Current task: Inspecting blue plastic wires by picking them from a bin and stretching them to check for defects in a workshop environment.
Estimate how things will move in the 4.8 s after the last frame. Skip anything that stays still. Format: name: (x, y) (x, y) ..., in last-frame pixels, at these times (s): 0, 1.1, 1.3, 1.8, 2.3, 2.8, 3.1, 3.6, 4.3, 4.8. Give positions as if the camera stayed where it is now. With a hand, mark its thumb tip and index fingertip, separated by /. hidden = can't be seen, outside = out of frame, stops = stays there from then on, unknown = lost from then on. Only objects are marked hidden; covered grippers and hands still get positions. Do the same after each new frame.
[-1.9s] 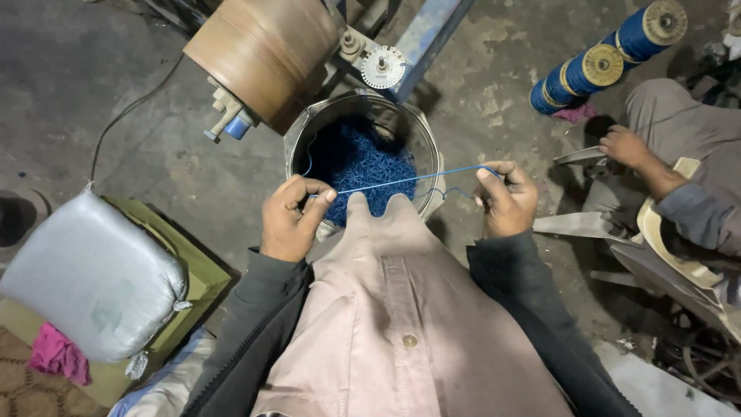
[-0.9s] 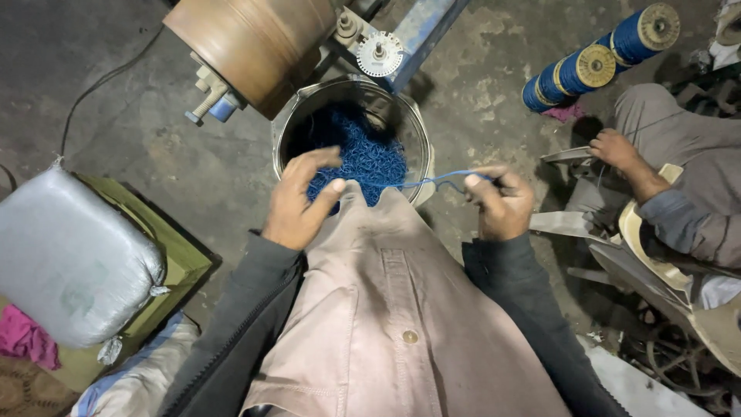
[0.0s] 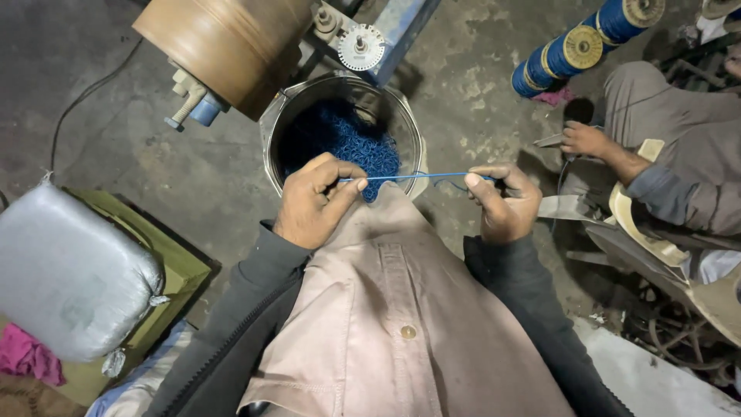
blue plastic wire strand: (415, 176) (391, 200) (387, 200) (387, 199) (392, 206) stops
left hand: (366, 180)/(367, 174) (376, 199)/(378, 194) (372, 199)/(373, 195) (371, 200)/(372, 196) (385, 209)/(389, 202) (388, 210)/(391, 205) (388, 213)/(390, 208) stops
right hand: (469, 172)/(476, 166) (413, 209)/(401, 191) (405, 203)/(400, 196) (402, 203)/(401, 195) (397, 208)/(396, 200) (398, 211)/(396, 200) (395, 210)/(393, 201) (399, 210)/(396, 210) stops

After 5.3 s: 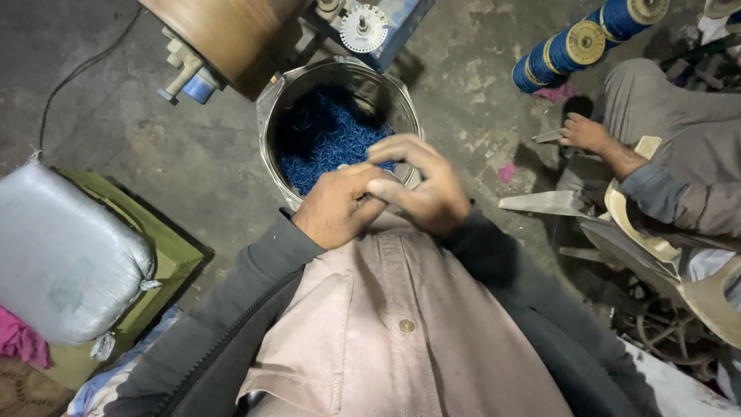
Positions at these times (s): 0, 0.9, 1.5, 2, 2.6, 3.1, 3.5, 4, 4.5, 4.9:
blue plastic wire strand: hidden hidden hidden hidden (318, 197) (399, 147) (400, 163) hidden hidden hidden
left hand: (389, 193)/(399, 184) (378, 195)/(379, 188) (275, 185)/(272, 166) (207, 210)/(213, 199) (332, 196)/(338, 163) (370, 154)/(372, 155) (373, 171)/(374, 173) (323, 196)/(323, 196) (311, 158)/(306, 154) (336, 283)/(344, 271)
right hand: (368, 185)/(372, 161) (348, 172)/(337, 156) (361, 121)/(363, 110) (281, 128)/(283, 131) (333, 203)/(326, 195) (428, 145)/(429, 139) (434, 150)/(433, 144) (364, 197)/(361, 191) (383, 316)/(383, 314) outside

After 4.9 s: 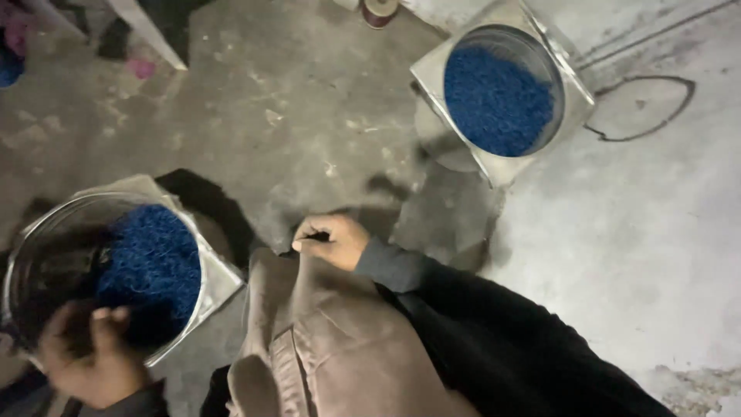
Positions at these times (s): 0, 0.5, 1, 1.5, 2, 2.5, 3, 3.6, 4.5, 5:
left hand: (104, 312)/(80, 310) (364, 275)/(362, 268) (398, 259)/(397, 254) (341, 313)/(343, 305) (229, 335)/(234, 326) outside outside outside/(42, 409) outside outside
right hand: (296, 246)/(297, 248) (413, 262)/(405, 258) (439, 259)/(433, 263) (386, 293)/(398, 298) (291, 261)/(312, 275) (113, 342)/(104, 342) outside outside outside outside

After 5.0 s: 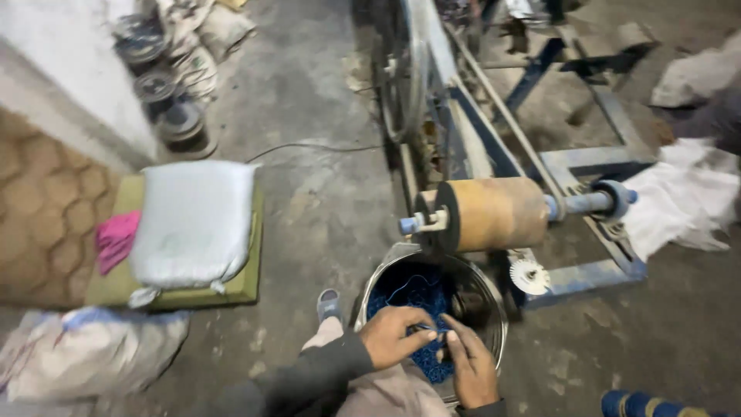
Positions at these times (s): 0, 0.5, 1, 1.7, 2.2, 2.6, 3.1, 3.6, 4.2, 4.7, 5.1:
blue plastic wire strand: (438, 330) (445, 314) (458, 313) (476, 336) (487, 353) (489, 358) (484, 358) (486, 355) (485, 350) (486, 355) (483, 356)
left hand: (434, 332)/(433, 333) (438, 313)/(439, 311) (433, 298)/(432, 298) (431, 306)/(432, 306) (443, 320)/(442, 321) (445, 322)/(444, 323) (435, 327)/(435, 324) (434, 324)/(434, 319) (434, 317)/(433, 313) (436, 313)/(428, 326) (436, 310)/(422, 332)
right hand: (452, 333)/(442, 318) (452, 325)/(449, 316) (484, 335)/(483, 331) (551, 361)/(551, 388) (559, 383)/(561, 408) (558, 388)/(557, 416) (551, 383)/(551, 411) (548, 384)/(550, 403) (538, 386)/(546, 393) (548, 390)/(546, 403) (546, 391)/(544, 404)

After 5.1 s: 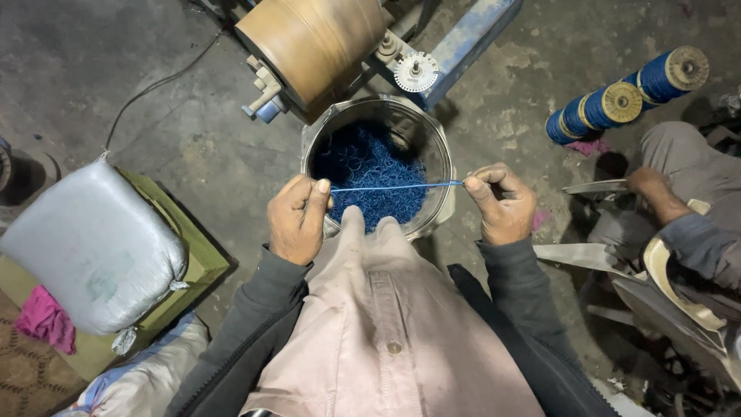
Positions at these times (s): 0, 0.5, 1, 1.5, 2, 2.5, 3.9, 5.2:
blue plastic wire strand: (397, 186) (396, 185) (397, 185) (396, 201) (408, 198) hidden hidden hidden
blue plastic wire strand: hidden hidden hidden hidden hidden hidden (358, 188) (423, 203)
left hand: (324, 180)/(330, 207) (328, 186)/(328, 191) (330, 187)/(329, 186) (331, 192)/(333, 184) (355, 206)/(359, 207) (343, 221)/(348, 205) (347, 192)/(360, 184) (385, 202)/(387, 202)
right hand: (468, 174)/(473, 185) (466, 174)/(474, 184) (468, 175)/(475, 185) (463, 180)/(470, 176) (462, 183)/(464, 186) (451, 164)/(454, 164) (372, 200)/(376, 195) (415, 234)/(424, 219)

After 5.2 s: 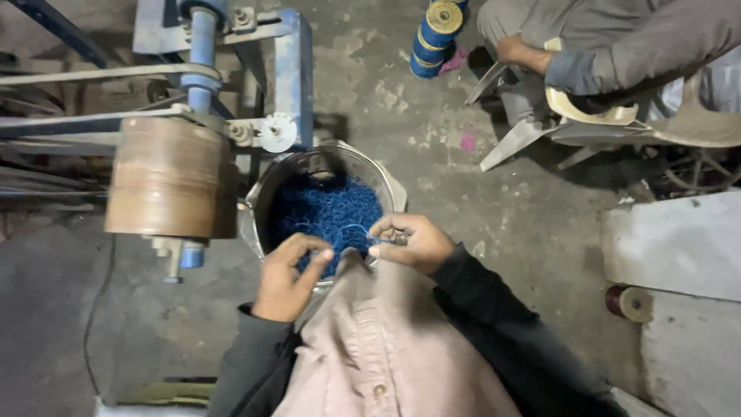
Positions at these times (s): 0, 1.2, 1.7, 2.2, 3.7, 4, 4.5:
left hand: (328, 256)/(330, 254) (304, 249)/(301, 227) (282, 231)/(279, 225) (275, 223)/(274, 226) (292, 269)/(299, 267) (296, 265)/(298, 263) (290, 264)/(288, 262)
right hand: (373, 255)/(370, 237) (347, 237)/(349, 230) (368, 256)/(372, 235) (357, 254)/(355, 238) (375, 249)/(377, 256) (372, 248)/(377, 241) (368, 251)/(376, 245)

